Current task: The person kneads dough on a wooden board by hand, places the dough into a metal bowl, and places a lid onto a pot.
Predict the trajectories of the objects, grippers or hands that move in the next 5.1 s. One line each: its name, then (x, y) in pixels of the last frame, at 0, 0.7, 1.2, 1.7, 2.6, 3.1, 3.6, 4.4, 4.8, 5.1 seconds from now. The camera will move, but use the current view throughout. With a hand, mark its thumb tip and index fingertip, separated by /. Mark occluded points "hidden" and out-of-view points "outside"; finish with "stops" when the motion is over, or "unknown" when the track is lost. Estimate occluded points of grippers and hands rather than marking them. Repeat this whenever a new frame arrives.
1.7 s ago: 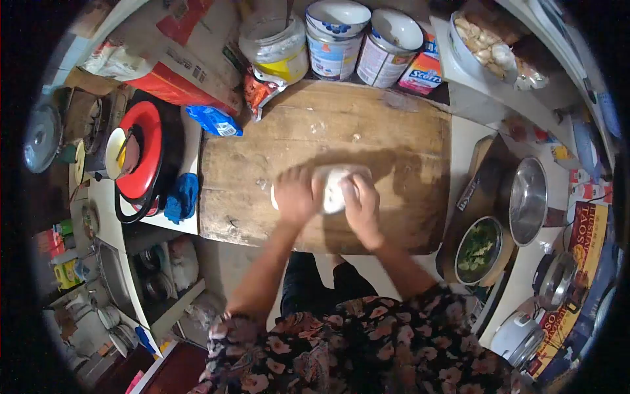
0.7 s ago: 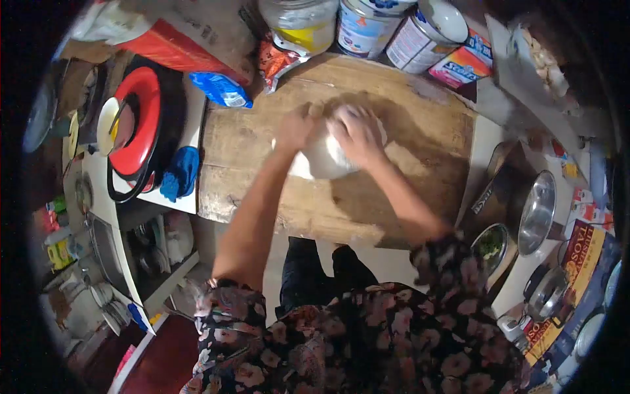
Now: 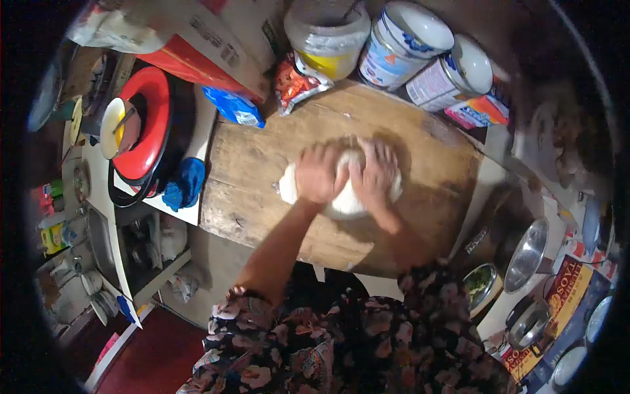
white dough: (343, 183) (361, 236) (369, 231) (370, 210) (365, 213) (370, 256) (374, 217) (391, 266) (386, 253) (397, 249)
left hand: (347, 168)/(338, 146) (334, 233)/(322, 215) (363, 227)/(350, 197) (383, 170)/(382, 143) (371, 191)/(369, 164) (373, 248)/(367, 221) (376, 203)/(371, 176) (378, 268)/(365, 244) (357, 249)/(368, 241) (376, 242)/(371, 227)
right hand: (355, 158)/(361, 139) (389, 240)/(382, 235) (388, 203)/(403, 186) (386, 161)/(395, 160) (372, 186)/(384, 170) (382, 248)/(388, 237) (374, 204)/(390, 183) (403, 259)/(423, 248) (407, 239)/(415, 228) (413, 254)/(436, 239)

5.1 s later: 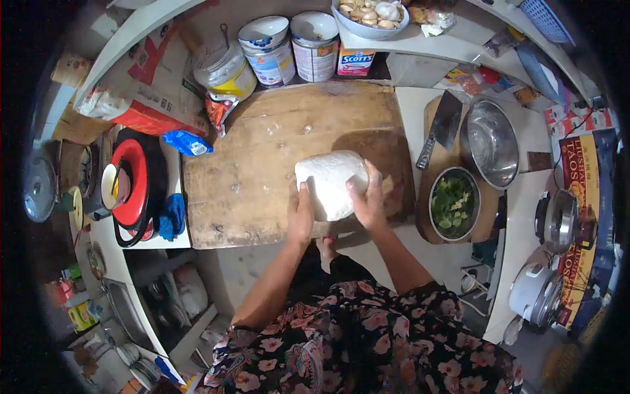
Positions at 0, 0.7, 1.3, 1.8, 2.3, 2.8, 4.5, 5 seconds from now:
white dough: (331, 184) (345, 176) (322, 177) (327, 178) (496, 150) (484, 141) (489, 148) (483, 149)
left hand: (300, 180)/(304, 178) (330, 162)/(319, 152) (292, 174)/(303, 174) (295, 165)/(313, 160) (501, 120)/(494, 131) (483, 126)/(469, 131) (501, 140)/(492, 127) (493, 122)/(486, 119)
right hand: (348, 182)/(366, 162) (357, 158)/(364, 150) (327, 160)/(344, 147) (342, 158)/(356, 144) (515, 150)/(514, 145) (491, 144)/(506, 135) (475, 146)/(488, 126) (484, 137)/(487, 120)

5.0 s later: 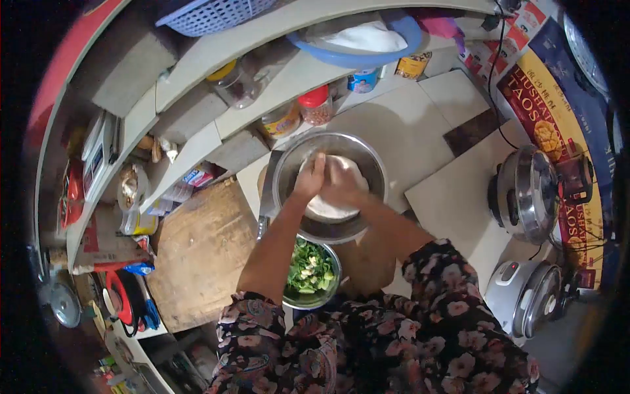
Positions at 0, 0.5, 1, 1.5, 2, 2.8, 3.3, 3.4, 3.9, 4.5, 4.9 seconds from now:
left hand: (321, 157)/(323, 152) (338, 186)/(329, 161) (361, 182)/(347, 162) (341, 178)/(320, 160) (263, 200)/(291, 189) (369, 279)/(378, 276) (402, 293)/(403, 297) (409, 303)/(408, 300) (432, 327)/(429, 323) (377, 324)/(380, 326) (356, 319)/(359, 312)
right hand: (312, 184)/(324, 154) (327, 176)/(339, 156) (381, 176)/(373, 173) (378, 208)/(375, 193) (354, 233)/(357, 212) (478, 329)/(473, 322) (476, 336)/(471, 331) (476, 338)/(470, 334) (463, 344)/(457, 343) (428, 326)/(422, 321) (406, 317)/(401, 310)

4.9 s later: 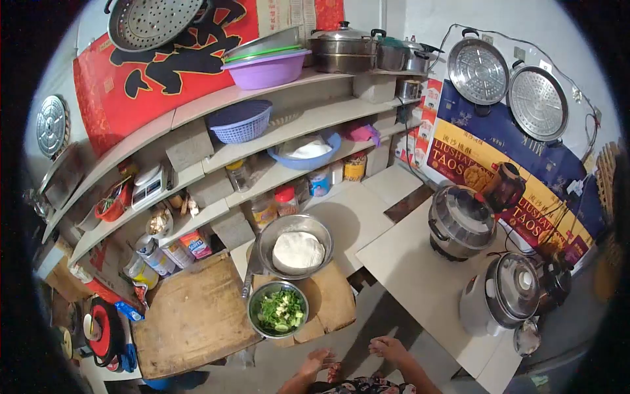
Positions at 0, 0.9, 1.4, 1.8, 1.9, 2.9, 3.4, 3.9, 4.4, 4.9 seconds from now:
steel lid with black knob: (344, 33) (344, 33) (344, 33) (339, 36) (339, 35) (325, 55) (298, 242) (290, 247) stops
left hand: (327, 350)/(331, 349) (306, 331)/(313, 330) (292, 285)/(298, 285) (280, 290)/(284, 289) (280, 291)/(284, 290) (282, 308)/(287, 305) (266, 375)/(269, 371) (270, 379)/(272, 375) (274, 371)/(276, 367) (274, 366)/(277, 362)
right hand: (375, 342)/(371, 342) (386, 158)/(382, 156) (352, 12)/(358, 10) (339, 25)/(349, 24) (338, 25)/(348, 23) (336, 31)/(326, 20) (299, 232)/(295, 218) (289, 240)/(284, 226) stops

